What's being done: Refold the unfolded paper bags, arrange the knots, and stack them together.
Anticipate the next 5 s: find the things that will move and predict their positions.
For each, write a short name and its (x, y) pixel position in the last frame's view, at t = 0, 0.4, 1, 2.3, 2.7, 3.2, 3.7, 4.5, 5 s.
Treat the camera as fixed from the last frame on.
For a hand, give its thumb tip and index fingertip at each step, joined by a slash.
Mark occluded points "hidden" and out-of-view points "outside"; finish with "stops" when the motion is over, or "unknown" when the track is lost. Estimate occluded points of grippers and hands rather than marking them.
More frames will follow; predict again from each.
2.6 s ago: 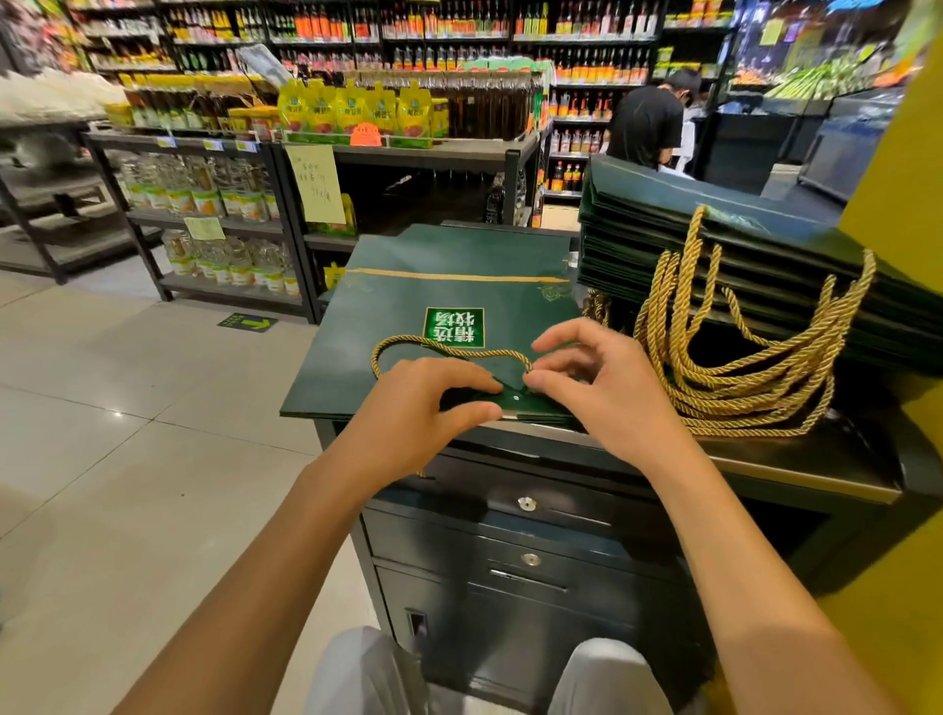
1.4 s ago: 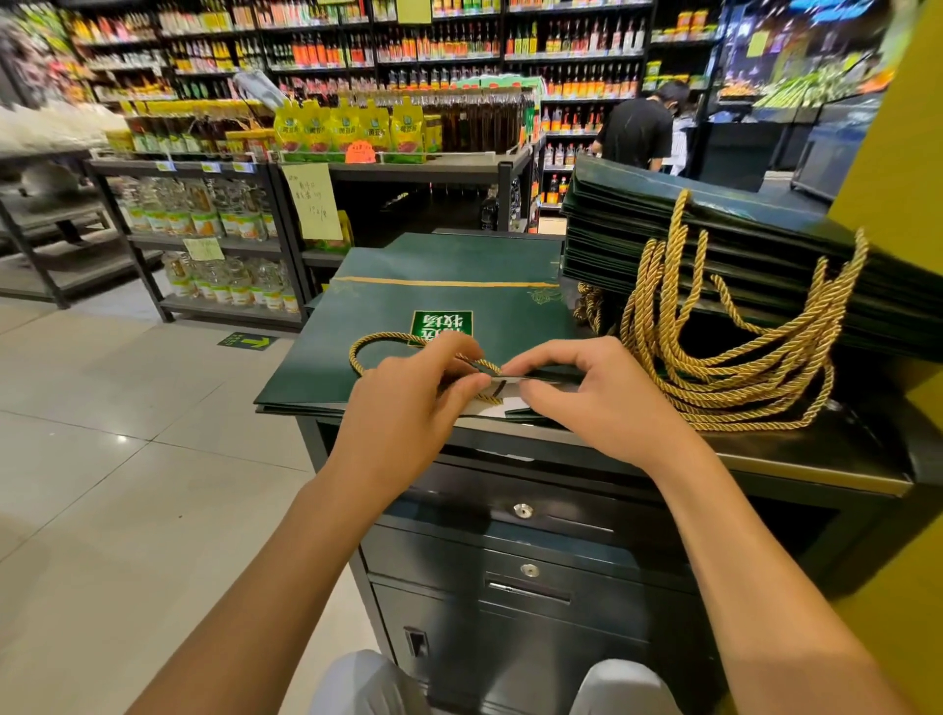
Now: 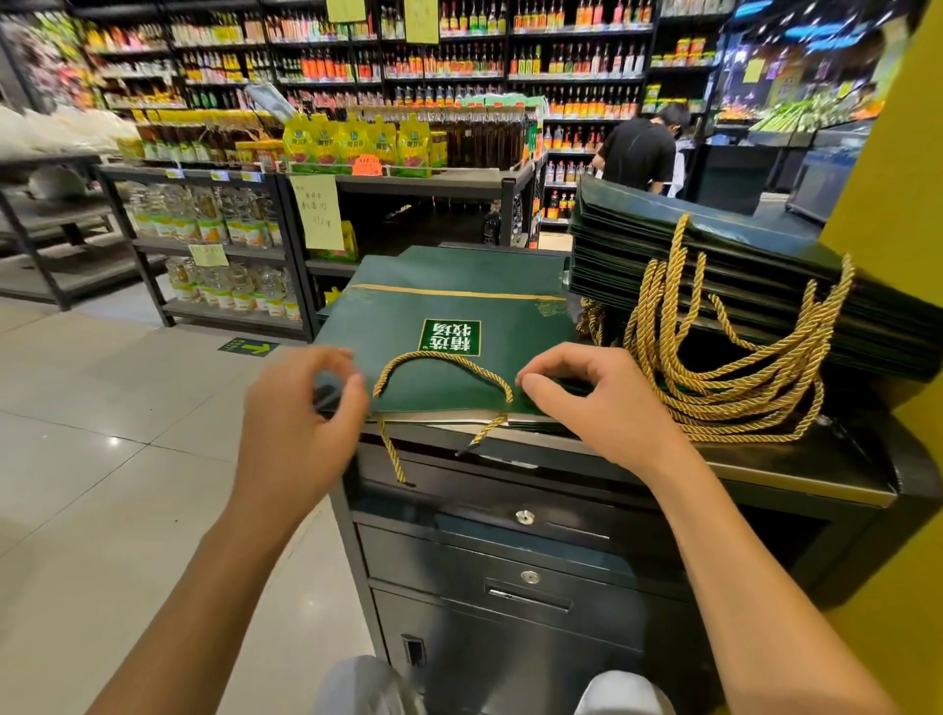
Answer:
green paper bag with gold rope handles: (449, 339) (434, 340) (431, 299) (368, 343) (395, 354) (419, 347) (398, 345) (421, 355) (403, 358)
left hand: (360, 374)/(361, 378) (316, 397)/(296, 373) (297, 331)/(321, 316) (245, 392)/(253, 356) (276, 371)/(274, 350) (388, 356)/(405, 331) (471, 374)/(478, 378) (390, 341)/(392, 317) (351, 428)/(343, 415)
right hand: (528, 378)/(520, 381) (493, 386)/(494, 372) (489, 371)/(413, 276) (478, 454)/(512, 323) (511, 361)/(509, 343) (501, 370)/(484, 348) stops

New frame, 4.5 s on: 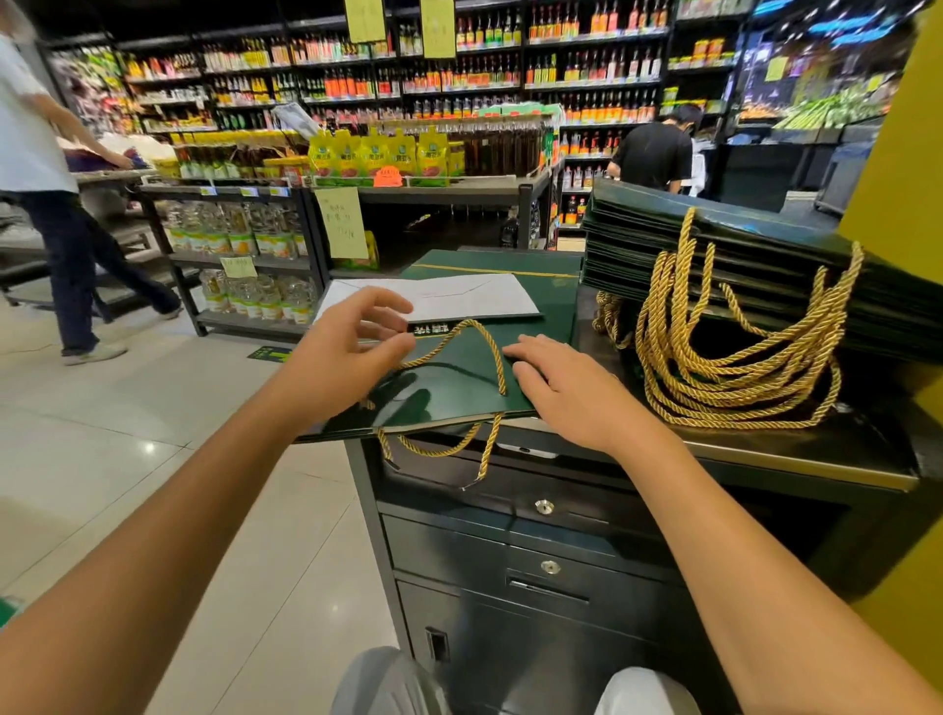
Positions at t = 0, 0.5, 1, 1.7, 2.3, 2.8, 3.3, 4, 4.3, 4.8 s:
green paper bag with gold rope handles: (442, 349) (425, 352) (425, 353) (424, 349) (403, 292) (414, 190) (351, 296) (403, 342) stops
left hand: (413, 336)/(415, 313) (378, 417)/(370, 405) (319, 340)/(327, 349) (315, 398)/(312, 388) (283, 322)/(329, 327) (372, 348)/(385, 330) (245, 364)/(240, 330) (306, 366)/(303, 352) (334, 346)/(339, 321) (477, 374)/(481, 377)
right hand: (522, 362)/(503, 348) (520, 363)/(499, 347) (519, 366)/(502, 347) (500, 360)/(498, 342) (463, 341)/(412, 255) (509, 225)/(498, 214) (504, 340)/(492, 329) (496, 368)/(482, 344) (504, 367)/(485, 348) (507, 365)/(485, 352)

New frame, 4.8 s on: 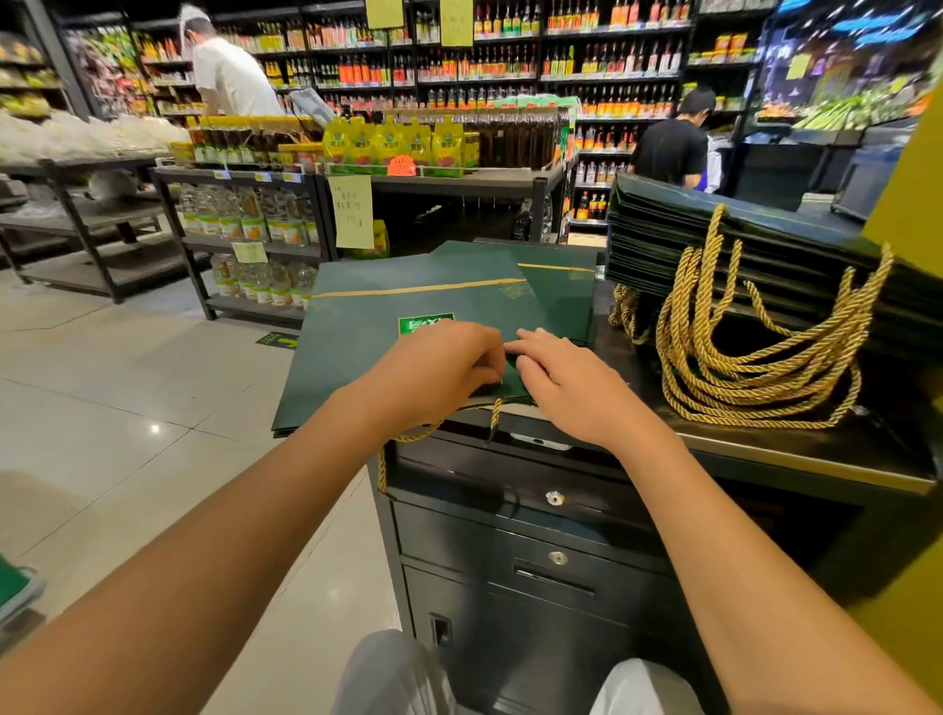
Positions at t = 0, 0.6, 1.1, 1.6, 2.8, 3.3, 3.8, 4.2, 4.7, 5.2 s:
green paper bag with gold rope handles: (420, 324) (433, 332) (420, 335) (418, 333) (411, 321) (421, 163) (718, 119) (761, 172) (746, 203) (726, 246)
left hand: (494, 364)/(498, 367) (403, 316)/(425, 320) (370, 392)/(386, 390) (294, 317)/(312, 320) (330, 376)/(286, 321) (304, 201)/(266, 162) (587, 137)/(574, 110) (651, 173)/(634, 151) (710, 176)/(701, 156) (703, 259)/(701, 230)
right hand: (524, 357)/(502, 343) (526, 356)/(502, 343) (525, 357)/(501, 344) (526, 356)/(501, 343) (519, 339)/(542, 277) (561, 170)/(574, 132) (860, 154)/(885, 137) (874, 203)/(888, 209) (785, 192)/(804, 191) (753, 259)/(774, 240)

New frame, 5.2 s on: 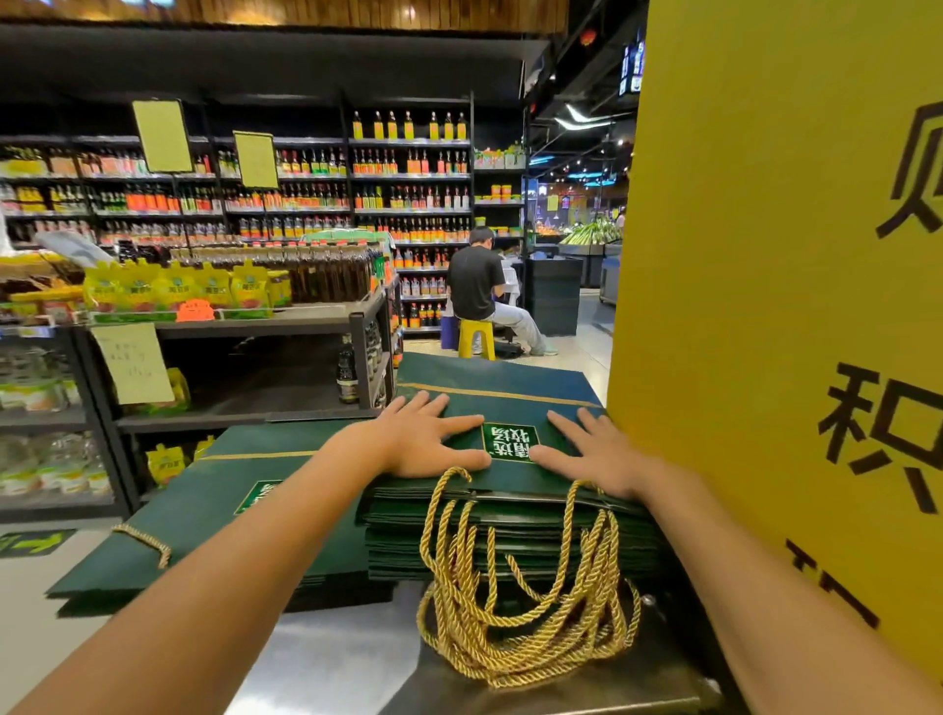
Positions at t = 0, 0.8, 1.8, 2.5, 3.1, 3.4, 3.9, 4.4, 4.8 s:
green paper bag with gold rope handles: (253, 501) (253, 501) (234, 516) (195, 497) (147, 640) (168, 629) (147, 644) (168, 633) (147, 646)
left hand: (487, 455)/(484, 413) (359, 382)/(367, 384) (97, 566)/(94, 585) (10, 593)/(18, 575) outside outside outside (131, 711)/(169, 680) outside/(215, 673)
right hand: (529, 448)/(547, 410) (489, 362)/(496, 370) (292, 547)/(362, 525) (284, 565)/(336, 503) (291, 667)/(320, 601) (290, 668)/(322, 608) (291, 666)/(318, 609) (292, 663)/(316, 607) (250, 626)/(246, 593)

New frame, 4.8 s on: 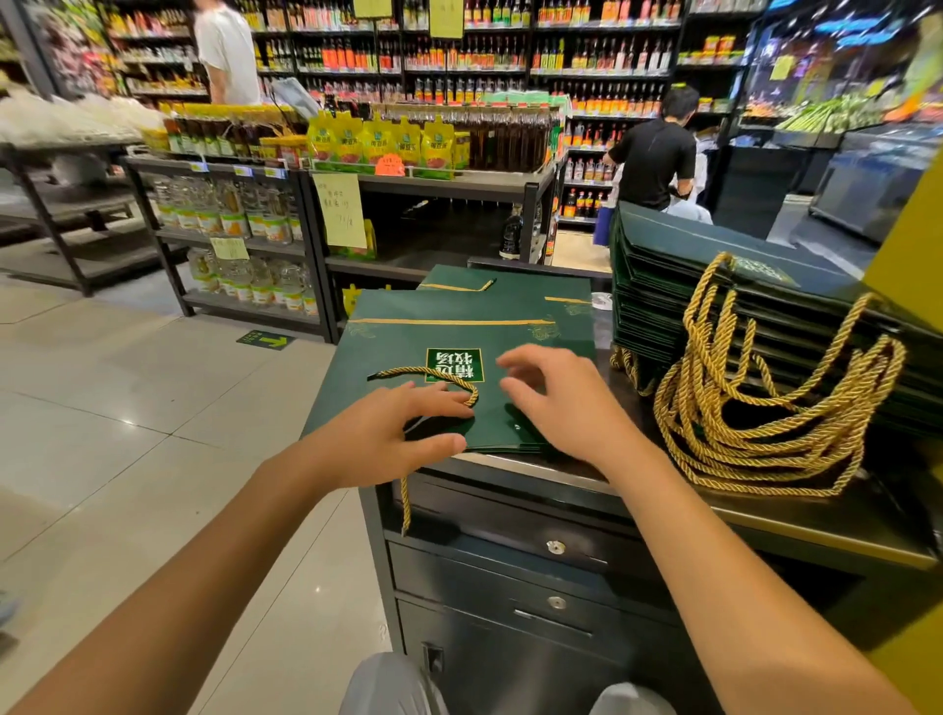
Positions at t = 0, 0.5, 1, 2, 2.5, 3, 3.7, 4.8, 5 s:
left hand: (463, 437)/(477, 407) (457, 442)/(473, 406) (493, 448)/(477, 420) (501, 424)/(484, 406) (502, 415)/(484, 408) (499, 394)/(452, 413) (507, 429)/(502, 422) (491, 442)/(470, 445) (365, 397)/(329, 372)
right hand: (504, 383)/(496, 363) (394, 370)/(392, 368) (518, 354)/(487, 347) (521, 394)/(524, 386) (520, 398)/(523, 390) (535, 397)/(517, 400) (539, 392)/(516, 387) (537, 405)/(519, 403) (533, 405)/(519, 411)

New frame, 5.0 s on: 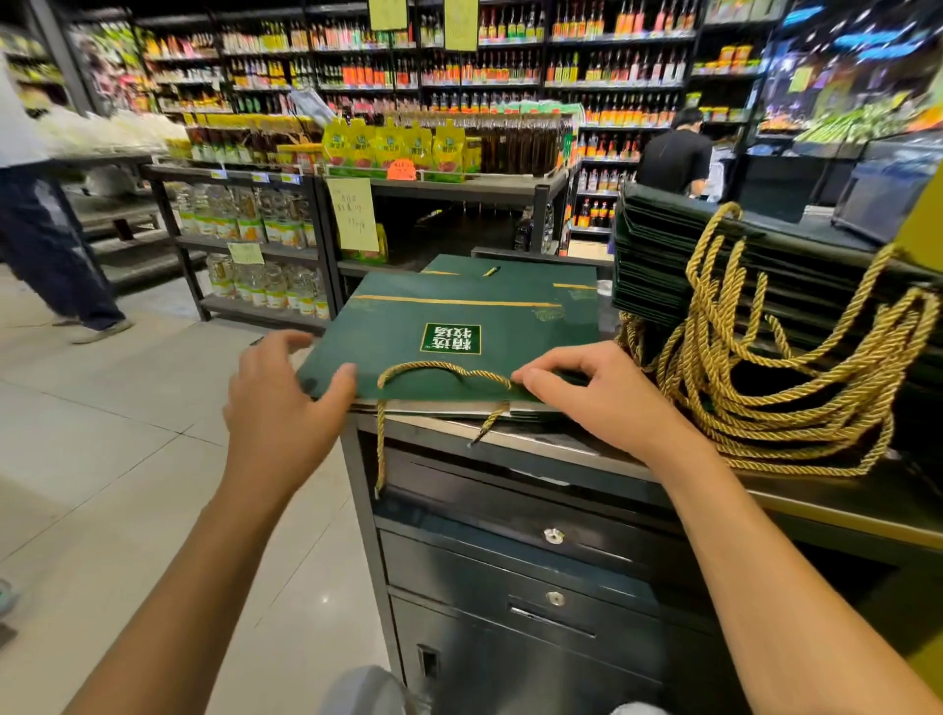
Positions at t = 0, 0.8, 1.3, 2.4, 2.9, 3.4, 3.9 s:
green paper bag with gold rope handles: (452, 339) (428, 305) (448, 219) (462, 359) (465, 360) (472, 355) (458, 363)
left hand: (350, 365)/(315, 340) (285, 281)/(324, 294) (387, 377)/(404, 397) (346, 369)/(341, 359) (409, 376)/(423, 349) stops
right hand: (527, 376)/(512, 382) (451, 335)/(410, 268) (521, 243)/(515, 207) (517, 397)/(530, 381) (418, 423)/(409, 420) (433, 385)/(427, 386) (477, 340)/(465, 345)

